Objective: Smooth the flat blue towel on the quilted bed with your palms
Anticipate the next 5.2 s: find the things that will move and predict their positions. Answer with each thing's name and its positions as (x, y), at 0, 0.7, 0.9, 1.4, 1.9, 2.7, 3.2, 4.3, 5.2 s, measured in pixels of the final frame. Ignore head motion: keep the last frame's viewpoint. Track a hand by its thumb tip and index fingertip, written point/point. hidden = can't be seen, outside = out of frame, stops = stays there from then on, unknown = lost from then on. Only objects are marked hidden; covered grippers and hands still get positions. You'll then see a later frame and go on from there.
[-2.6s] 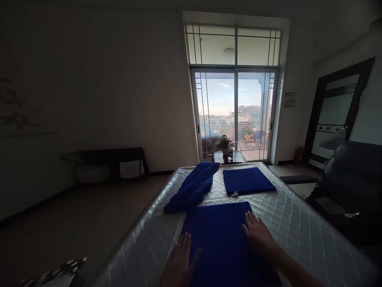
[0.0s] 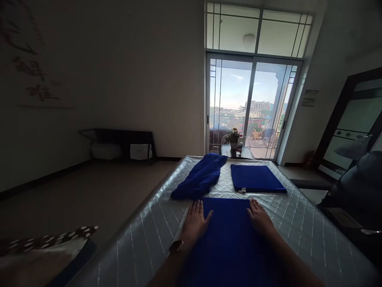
left hand: (212, 211)/(201, 202) (225, 211)/(218, 201) (255, 217)/(251, 206) (219, 205)/(213, 198) (210, 206)/(202, 198) (211, 205)/(202, 198) (211, 206)/(203, 198) (247, 222)/(241, 210) (209, 219)/(201, 206)
right hand: (248, 210)/(250, 201) (250, 210)/(251, 200) (252, 212)/(251, 202) (251, 210)/(251, 201) (250, 210)/(250, 201) (250, 216)/(251, 206) (249, 220)/(251, 209) (252, 221)/(253, 209) (250, 224)/(253, 212)

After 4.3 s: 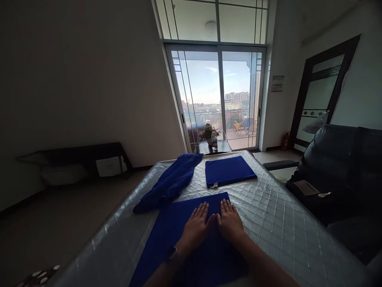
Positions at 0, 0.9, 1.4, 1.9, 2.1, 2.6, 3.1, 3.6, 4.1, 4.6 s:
left hand: (213, 217)/(210, 206) (175, 224)/(168, 212) (175, 223)/(168, 213) unknown
right hand: (218, 214)/(221, 202) (216, 218)/(222, 205) (216, 223)/(222, 209) (217, 225)/(223, 211) (218, 225)/(223, 210) (221, 227)/(221, 212) (219, 226)/(223, 211) (218, 225)/(223, 211) (217, 227)/(223, 212) (218, 236)/(224, 220)

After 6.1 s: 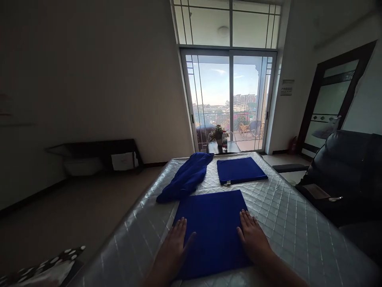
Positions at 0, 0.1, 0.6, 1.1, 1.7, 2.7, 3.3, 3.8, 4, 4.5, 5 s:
left hand: (194, 235)/(186, 221) (195, 235)/(187, 220) (194, 236)/(188, 221) (227, 243)/(223, 222) (207, 234)/(203, 219) (186, 245)/(183, 227) (246, 220)/(242, 206) (216, 212)/(211, 202) (209, 212)/(204, 202) (210, 212)/(203, 202) (201, 210)/(195, 202)
right hand: (239, 228)/(240, 214) (238, 228)/(240, 213) (240, 248)/(243, 229) (240, 248)/(243, 228) (241, 248)/(242, 229) (235, 214)/(238, 202) (237, 218)/(237, 204) (236, 215)/(238, 203) (235, 214)/(238, 203) unknown

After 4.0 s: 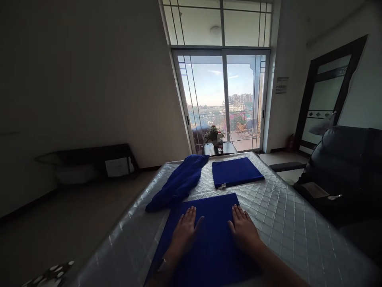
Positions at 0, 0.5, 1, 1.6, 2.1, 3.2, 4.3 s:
left hand: (202, 219)/(197, 208) (203, 219)/(196, 208) (193, 217)/(187, 208) (193, 218)/(186, 209) (194, 219)/(188, 209) (212, 206)/(208, 198) (187, 205)/(180, 201)

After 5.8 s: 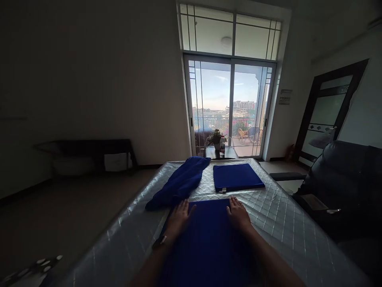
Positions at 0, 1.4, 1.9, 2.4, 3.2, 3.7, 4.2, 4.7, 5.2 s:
left hand: (195, 208)/(191, 201) (189, 208)/(186, 201) (221, 230)/(220, 216) (185, 230)/(180, 217) (187, 231)/(182, 217) (183, 233)/(184, 220) unknown
right hand: (227, 207)/(230, 198) (227, 220)/(231, 208) (229, 221)/(232, 209) (228, 220)/(232, 209) (227, 233)/(232, 218) (228, 234)/(232, 219) (229, 234)/(234, 218) (232, 236)/(232, 219) (229, 234)/(233, 219)

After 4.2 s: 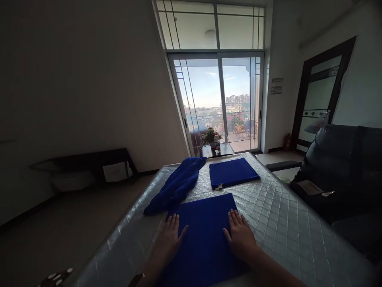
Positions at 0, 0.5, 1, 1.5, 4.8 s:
right hand: (224, 228)/(229, 213) (227, 230)/(227, 214) (224, 228)/(229, 213) (223, 228)/(228, 213) (228, 247)/(228, 229)

